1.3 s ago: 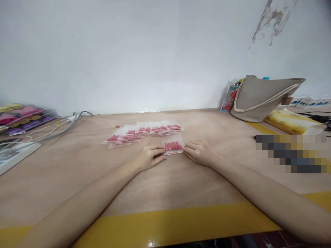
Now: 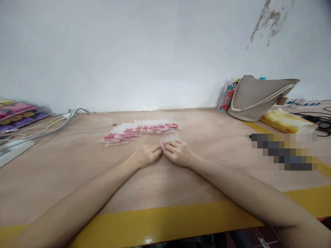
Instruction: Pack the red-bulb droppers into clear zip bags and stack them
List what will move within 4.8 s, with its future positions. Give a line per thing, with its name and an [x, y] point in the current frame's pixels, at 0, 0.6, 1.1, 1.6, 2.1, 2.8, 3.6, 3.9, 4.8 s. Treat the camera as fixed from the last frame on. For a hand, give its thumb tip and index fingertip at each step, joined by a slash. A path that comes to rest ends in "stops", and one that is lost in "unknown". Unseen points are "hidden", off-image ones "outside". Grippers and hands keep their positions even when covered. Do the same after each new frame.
clear zip bag of red-bulb droppers: [170, 141] [169, 142] [170, 144] [189, 138] [197, 128] stops
clear zip bag of red-bulb droppers: [172, 125] [172, 125] [172, 125] [172, 125] [174, 125] [167, 149] [168, 144] stops
left hand: [161, 152]/[159, 154] [161, 152]/[160, 154] [161, 154]/[161, 155] [169, 139]/[171, 130] [176, 129]/[175, 126] [164, 160]/[166, 160] [159, 153]/[158, 154] stops
right hand: [166, 151]/[167, 153] [173, 149]/[175, 151] [180, 153]/[187, 150] [195, 146]/[189, 145] [199, 136]/[197, 132] [179, 154]/[176, 155] [180, 150]/[182, 152] [181, 149]/[183, 152] [166, 150]/[169, 154]

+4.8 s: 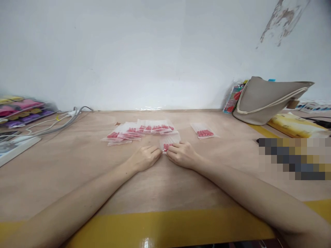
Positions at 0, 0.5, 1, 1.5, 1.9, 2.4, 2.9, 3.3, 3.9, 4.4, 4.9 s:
clear zip bag of red-bulb droppers: [170, 144] [173, 144] [199, 123] [202, 128] stops
clear zip bag of red-bulb droppers: [164, 125] [164, 125] [164, 125] [164, 125] [174, 138] [175, 143] [176, 142] [176, 141] [176, 142] [177, 142] [196, 120]
left hand: [161, 152]/[159, 155] [162, 153]/[160, 154] [157, 134]/[159, 129] [158, 129]/[159, 130] [169, 144]/[171, 143] [173, 154]/[176, 152] [168, 153]/[168, 154] [169, 153]/[168, 154] [168, 152]/[167, 154] [169, 152]/[168, 152] [166, 135]/[169, 129]
right hand: [169, 151]/[172, 155] [184, 152]/[185, 152] [207, 125]/[205, 126] [215, 133]/[211, 131] [191, 148]/[190, 141] [184, 153]/[183, 153] [187, 150]/[185, 150] [174, 152]/[175, 155] [187, 147]/[188, 150] [188, 147]/[186, 147] [205, 125]/[204, 126]

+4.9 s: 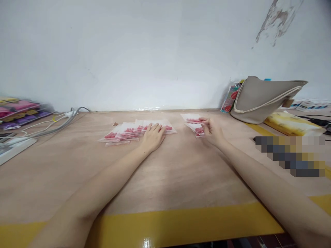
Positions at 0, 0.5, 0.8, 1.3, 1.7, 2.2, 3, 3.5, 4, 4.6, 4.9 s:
clear zip bag of red-bulb droppers: [193, 120] [193, 130] [194, 129] [194, 129] [194, 129] [194, 129] [194, 129] [194, 129] hidden hidden hidden
clear zip bag of red-bulb droppers: [165, 127] [170, 133] [171, 139] [171, 138] [171, 138] [171, 138] [172, 139] [171, 139] [186, 126] stops
clear zip bag of red-bulb droppers: hidden hidden [153, 126] [153, 126] [153, 126] [153, 126] [153, 126] [153, 126] [153, 126] [166, 137] [166, 138]
left hand: [164, 135]/[167, 129] [168, 139]/[171, 138] [170, 150]/[172, 145] [164, 147]/[165, 148] [163, 148]/[165, 148] [163, 146]/[163, 148] [163, 147]/[162, 149] [163, 147]/[164, 147] [148, 133]/[152, 129] [164, 144]/[167, 142] [160, 146]/[162, 146]
right hand: [202, 124]/[202, 126] [203, 137]/[199, 135] [185, 153]/[186, 145] [178, 152]/[178, 147] [182, 143]/[182, 145] [175, 148]/[175, 148] [183, 146]/[186, 149] [181, 144]/[179, 145] [195, 131]/[192, 133] [177, 144]/[177, 144] [178, 144]/[178, 145]

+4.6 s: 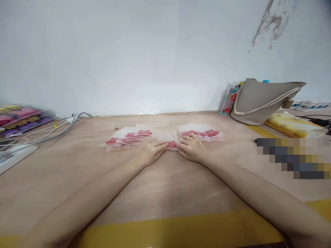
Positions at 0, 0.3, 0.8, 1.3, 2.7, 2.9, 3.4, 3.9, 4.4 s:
clear zip bag of red-bulb droppers: [168, 141] [167, 142] [167, 140] [167, 140] [176, 133] [183, 131] stops
clear zip bag of red-bulb droppers: [144, 130] [144, 130] [144, 130] [144, 130] [144, 130] [144, 130] [145, 130] [164, 144] [164, 144]
left hand: [166, 149]/[169, 146] [161, 150]/[163, 151] [175, 148]/[175, 149] [174, 148]/[174, 150] [153, 139]/[153, 131] [151, 136]/[152, 137] [149, 135]/[151, 137] [166, 152]/[170, 150] [162, 152]/[166, 151]
right hand: [179, 148]/[179, 148] [180, 147]/[180, 149] [179, 148]/[179, 149] [180, 147]/[181, 149] [187, 135]/[183, 138] [192, 135]/[190, 136] [186, 142]/[184, 137] [180, 150]/[179, 149] [176, 151]/[175, 152]

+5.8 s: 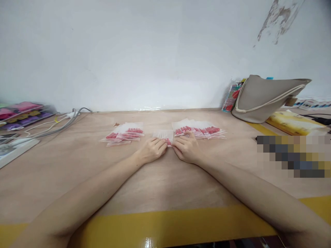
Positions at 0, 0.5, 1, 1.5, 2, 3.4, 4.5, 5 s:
clear zip bag of red-bulb droppers: [163, 137] [164, 137] [164, 137] [174, 129] [179, 128] [179, 128] [179, 128] hidden
clear zip bag of red-bulb droppers: [134, 128] [134, 128] [134, 128] [135, 128] [158, 133] [159, 132] [159, 136] [172, 128]
left hand: [166, 146]/[165, 147] [151, 144]/[152, 145] [151, 141]/[152, 137] [140, 136]/[143, 135] [165, 142]/[167, 138] [167, 140]/[168, 142] [150, 144]/[150, 147] [134, 140]/[138, 134]
right hand: [174, 145]/[174, 147] [177, 142]/[176, 144] [174, 140]/[169, 140] [183, 133]/[180, 134] [192, 135]/[189, 134] [170, 140]/[170, 141] [171, 142]/[170, 142] [182, 131]/[177, 132]

